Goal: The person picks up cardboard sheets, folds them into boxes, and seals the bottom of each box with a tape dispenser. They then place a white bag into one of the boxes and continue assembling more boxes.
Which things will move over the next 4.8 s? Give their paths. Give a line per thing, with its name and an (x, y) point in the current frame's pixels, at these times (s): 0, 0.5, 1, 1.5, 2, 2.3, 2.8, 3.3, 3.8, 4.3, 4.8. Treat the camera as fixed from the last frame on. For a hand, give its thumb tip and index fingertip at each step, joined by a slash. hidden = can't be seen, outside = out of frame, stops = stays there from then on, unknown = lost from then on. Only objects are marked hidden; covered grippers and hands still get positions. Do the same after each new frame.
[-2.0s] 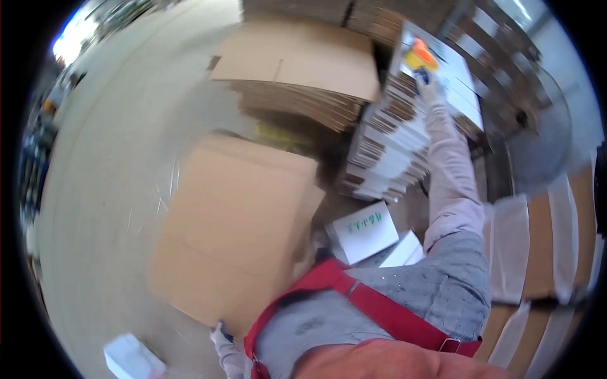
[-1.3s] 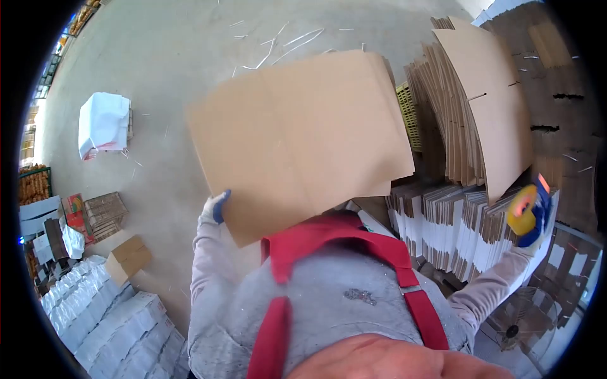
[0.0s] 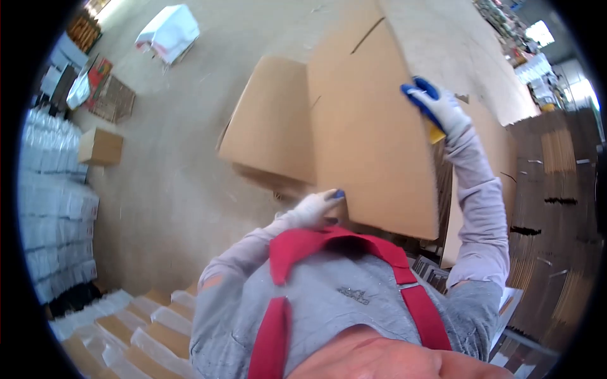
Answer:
blue and orange tape dispenser: (433, 128) (408, 103) (375, 30) (436, 63) (420, 69) (411, 63) (422, 68) (380, 95) (313, 101) (326, 94) (317, 96)
brown cardboard box: (375, 133) (380, 139) (367, 126) (364, 119) (366, 126) (330, 125) (332, 133) (309, 138) (308, 150) (294, 147) (283, 137)
left hand: (333, 211)/(340, 190) (355, 82)/(389, 59) (376, 142)/(381, 106) (240, 133)/(245, 103) (406, 192)/(385, 183) (340, 171)/(321, 161) (284, 103)/(264, 93) (272, 43)/(251, 30) (266, 56)/(256, 46) (293, 44)/(294, 82) (259, 49)/(252, 54)
right hand: (410, 87)/(411, 82) (399, 87)/(394, 85) (352, 36)/(363, 41) (432, 82)/(429, 70) (415, 91)/(410, 79) (407, 88)/(404, 78) (403, 91)/(403, 81) (380, 125)/(371, 109) (345, 114)/(335, 92) (366, 105)/(355, 82) (354, 99)/(338, 74)

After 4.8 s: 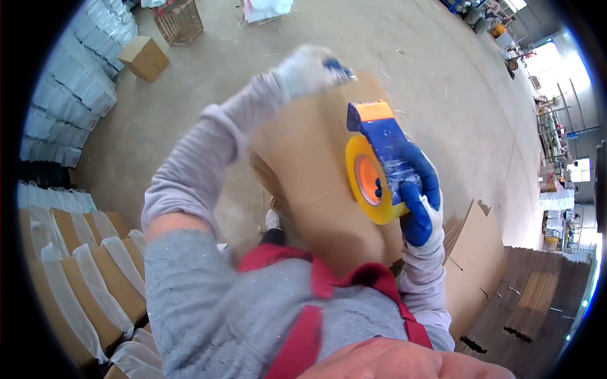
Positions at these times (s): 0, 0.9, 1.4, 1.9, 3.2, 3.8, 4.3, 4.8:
blue and orange tape dispenser: (378, 161) (405, 303) (386, 283) hidden (368, 291) (450, 276) (439, 200) (459, 145)
brown cardboard box: (322, 175) (342, 188) (369, 210) (232, 155) (130, 135) stops
brown cardboard box: (408, 269) (408, 269) (408, 269) (408, 269) (380, 176) (365, 183) (390, 225) (388, 243)
left hand: (348, 74)/(337, 73) (340, 72)/(325, 59) (395, 165)/(405, 143) (145, 92)/(136, 86) (371, 146)/(355, 138) (366, 155)/(372, 140) (366, 204)/(375, 195) (410, 302)/(392, 280)
right hand: (409, 187)/(408, 151) (417, 325)/(413, 310) (392, 284)/(387, 270) (322, 220)/(317, 215) (371, 298)/(374, 293) (462, 287)/(464, 275) (424, 229)/(434, 209) (436, 156)/(440, 145)

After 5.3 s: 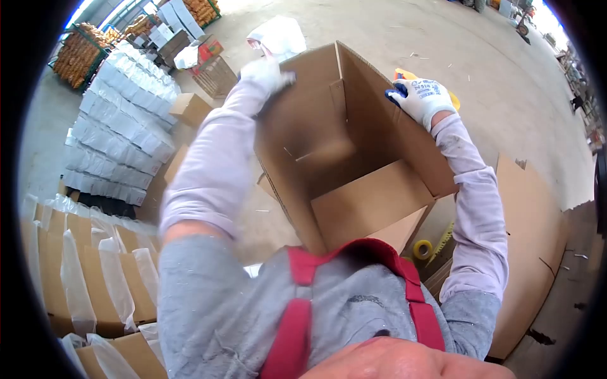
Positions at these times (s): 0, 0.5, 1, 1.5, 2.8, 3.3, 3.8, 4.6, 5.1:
blue and orange tape dispenser: (417, 83) (374, 111) (333, 129) (339, 128) (404, 260) (427, 226) (330, 197) (442, 271) (481, 145)
brown cardboard box: (351, 152) (308, 155) (309, 162) (284, 142) (360, 183) (344, 165) (202, 197) stops
brown cardboard box: (285, 183) (285, 183) (285, 183) (285, 183) (285, 183) (285, 183) (285, 183) (374, 183) (361, 137)
left hand: (319, 105)/(305, 95) (285, 70)/(275, 60) (321, 83)/(312, 84) (313, 96)/(324, 109) (406, 225)/(429, 211) (277, 107)/(268, 103) (323, 121)/(322, 109) (369, 148)/(375, 131) (329, 128)/(336, 112)
right hand: (388, 93)/(398, 94) (357, 141)/(350, 127) (352, 150)/(352, 129) (361, 153)/(359, 129) (412, 258)/(411, 246) (392, 226)/(393, 225) (331, 204)/(330, 199) (452, 279)/(454, 270) (492, 158)/(487, 146)

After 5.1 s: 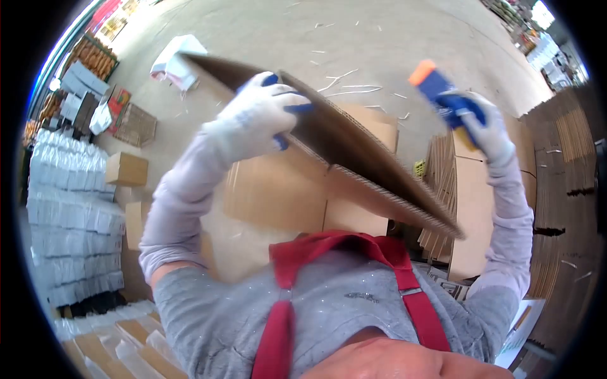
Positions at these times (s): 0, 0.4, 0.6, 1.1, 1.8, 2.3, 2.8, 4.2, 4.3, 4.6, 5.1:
blue and orange tape dispenser: (444, 102) (383, 56) (369, 63) (371, 61) (321, 107) (291, 145) (291, 144) (412, 236) (408, 234) (384, 225) (347, 211)
brown cardboard box: (327, 142) (360, 133) (347, 171) (322, 159) (300, 174) (289, 173) (278, 173) (323, 172) (335, 174) (290, 173) (156, 198)
left hand: (279, 139)/(281, 120) (266, 183)/(267, 166) (368, 250)/(356, 224) (326, 153)/(308, 142) (235, 96)/(219, 89) (231, 97)/(236, 104) (256, 121)/(269, 122) (403, 199)/(416, 176) (354, 155)/(353, 132) (194, 157)/(183, 157) (305, 129)/(302, 110)
right hand: (459, 112)/(449, 100) (379, 87)/(378, 79) (354, 90)/(353, 81) (352, 87)/(350, 77) (316, 145)/(304, 135) (327, 161)/(315, 143) (329, 160)/(313, 141) (414, 226)/(405, 220) (408, 227)/(402, 221) (362, 205)/(361, 202) (348, 219)/(347, 212)

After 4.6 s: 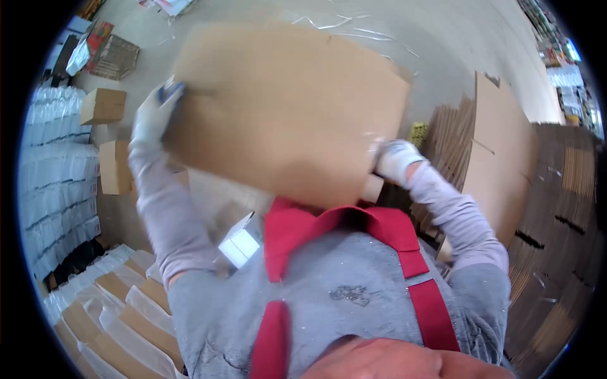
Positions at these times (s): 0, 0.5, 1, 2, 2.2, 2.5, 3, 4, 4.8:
blue and orange tape dispenser: (390, 193) (351, 168) (447, 170) (413, 11) (404, 12) (405, 14) (410, 19) (396, 6) (319, 33)
brown cardboard box: (289, 114) (131, 135) stops
brown cardboard box: (276, 163) (276, 163) (318, 92) (413, 267) (417, 196) (354, 132) (306, 167) (312, 112) (294, 114)
left hand: (175, 90)/(162, 90) (312, 65)/(312, 43) (317, 63)/(316, 47) (440, 193)/(421, 175) (397, 196)/(393, 179) (337, 155)/(321, 144) (233, 38)/(205, 32) (296, 37)/(280, 29) (253, 28)/(230, 15)
right hand: (370, 166)/(368, 161) (351, 178)/(350, 168) (459, 176)/(455, 166) (408, 33)/(406, 18) (397, 34)/(395, 20) (377, 34)/(375, 24) (385, 38)/(386, 22) (363, 19)/(369, 16) (330, 60)/(318, 41)

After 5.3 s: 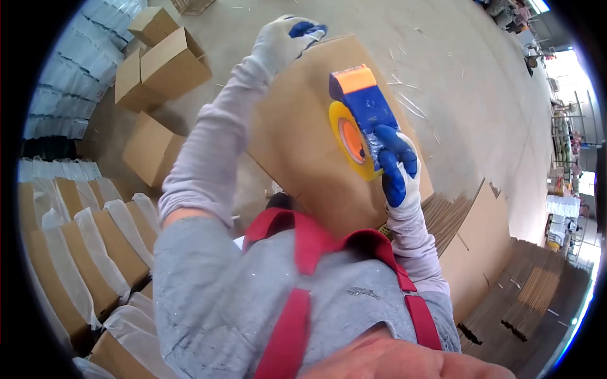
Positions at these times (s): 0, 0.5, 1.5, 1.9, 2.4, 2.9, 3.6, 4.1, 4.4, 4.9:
blue and orange tape dispenser: (360, 121) (360, 119) (407, 262) (395, 243) (332, 176) (366, 222) (439, 236) (423, 258) (500, 221) (464, 147)
brown cardboard box: (327, 142) (327, 133) (335, 147) (362, 150) (249, 112) (214, 81) stops
brown cardboard box: (261, 156) (261, 156) (261, 156) (261, 156) (261, 156) (261, 156) (378, 135) (363, 138) (411, 158) hidden
left hand: (321, 30)/(323, 30) (333, 78)/(340, 82) (337, 44)/(320, 33) (412, 213)/(435, 200) (185, 57)/(173, 53) (364, 116)/(374, 98) (359, 113)/(372, 92) (351, 104)/(358, 93) (367, 109)/(380, 95) (366, 180)/(380, 157)
right hand: (384, 155)/(382, 132) (387, 158)/(377, 133) (416, 279)/(413, 266) (398, 240)/(392, 230) (327, 177)/(324, 170) (368, 227)/(368, 222) (443, 251)/(445, 242) (429, 271)/(432, 262) (506, 233)/(508, 221) (456, 166)/(461, 151)

